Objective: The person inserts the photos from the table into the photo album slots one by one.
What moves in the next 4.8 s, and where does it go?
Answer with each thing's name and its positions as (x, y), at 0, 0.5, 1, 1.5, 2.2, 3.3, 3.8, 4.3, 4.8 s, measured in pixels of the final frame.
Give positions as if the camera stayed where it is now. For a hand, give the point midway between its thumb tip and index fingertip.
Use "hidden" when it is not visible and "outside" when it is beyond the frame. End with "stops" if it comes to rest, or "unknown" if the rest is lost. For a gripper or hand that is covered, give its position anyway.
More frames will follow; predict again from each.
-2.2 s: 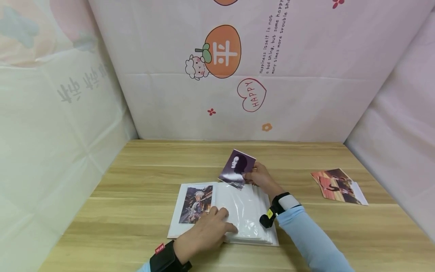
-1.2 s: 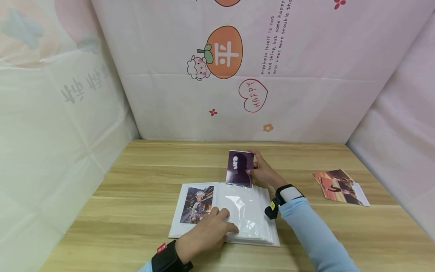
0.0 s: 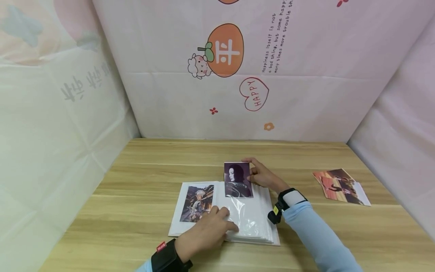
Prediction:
dark purple portrait photo: (238, 180) (237, 184) (238, 186) (238, 189) (236, 196) (235, 206) stops
right hand: (250, 169) (250, 172) (250, 174) (251, 175) (249, 179) (245, 185) (249, 177) (258, 199) (265, 213)

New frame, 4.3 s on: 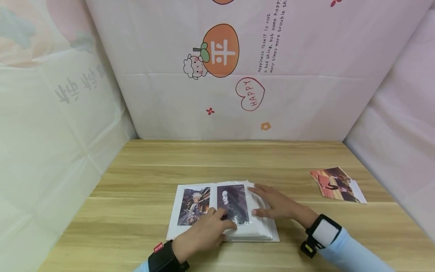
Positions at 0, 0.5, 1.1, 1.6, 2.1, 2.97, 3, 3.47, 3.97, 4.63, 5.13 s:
dark purple portrait photo: (232, 204) (232, 204) (232, 204) (232, 204) (232, 204) (229, 192) (228, 191) hidden hidden hidden hidden
left hand: (235, 233) (237, 233) (238, 230) (243, 225) (258, 227) (243, 208) (242, 207) (220, 207) (197, 207) (189, 218) (189, 221)
right hand: (255, 199) (262, 212) stops

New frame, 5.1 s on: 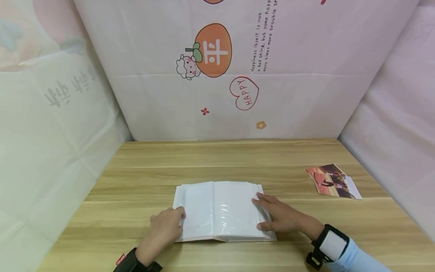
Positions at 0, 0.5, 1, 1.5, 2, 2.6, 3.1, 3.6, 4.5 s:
photo of a person on a red track with white sky: (337, 185) (337, 185) (337, 185) (337, 185) (337, 185) (336, 185) (335, 185) (334, 184) (331, 175)
left hand: (185, 222) (190, 219) (190, 220) (191, 220) (191, 220) (195, 220) (197, 222) (198, 221) (200, 227)
right hand: (259, 212) (259, 212) (266, 202) (296, 189) (331, 184) (346, 192) (349, 192) (355, 183) (353, 175)

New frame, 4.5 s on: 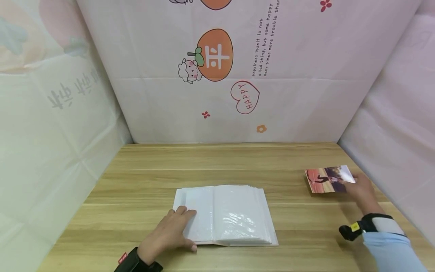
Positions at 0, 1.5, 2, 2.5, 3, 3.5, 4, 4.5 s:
photo of a person on a red track with white sky: (331, 179) (265, 165) (249, 165) (234, 164) (219, 163) (212, 166) (210, 167) (208, 168)
right hand: (353, 179) (282, 160) (266, 160) (252, 158) (237, 158) (230, 161) (228, 161) (227, 160)

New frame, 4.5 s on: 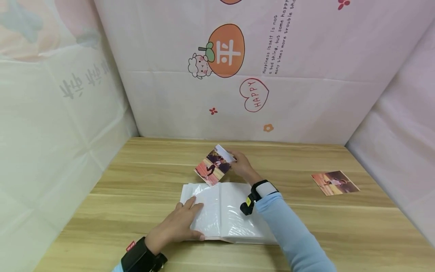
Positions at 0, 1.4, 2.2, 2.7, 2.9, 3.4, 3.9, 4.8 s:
photo of a person on a red track with white sky: (215, 165) (209, 169) (206, 175) (206, 180) (206, 180) (206, 185) (204, 190) (205, 199)
left hand: (208, 220) (201, 227) stops
right hand: (234, 158) (223, 156) (219, 160) (218, 164) (217, 165) (216, 169) (214, 174) (213, 181)

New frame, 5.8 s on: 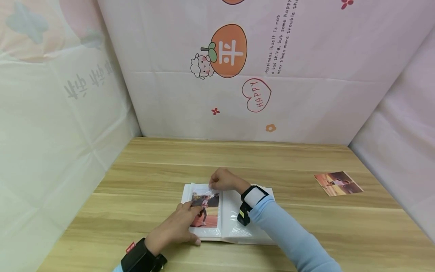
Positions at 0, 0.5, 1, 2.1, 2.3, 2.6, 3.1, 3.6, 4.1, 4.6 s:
left hand: (206, 224) (205, 225) (205, 225) (207, 224) (207, 225) (207, 224) (227, 226) (240, 233) stops
right hand: (215, 187) (215, 187) (224, 186) (264, 214) (264, 214) (264, 214) (264, 214) (264, 214) (265, 214) (268, 209)

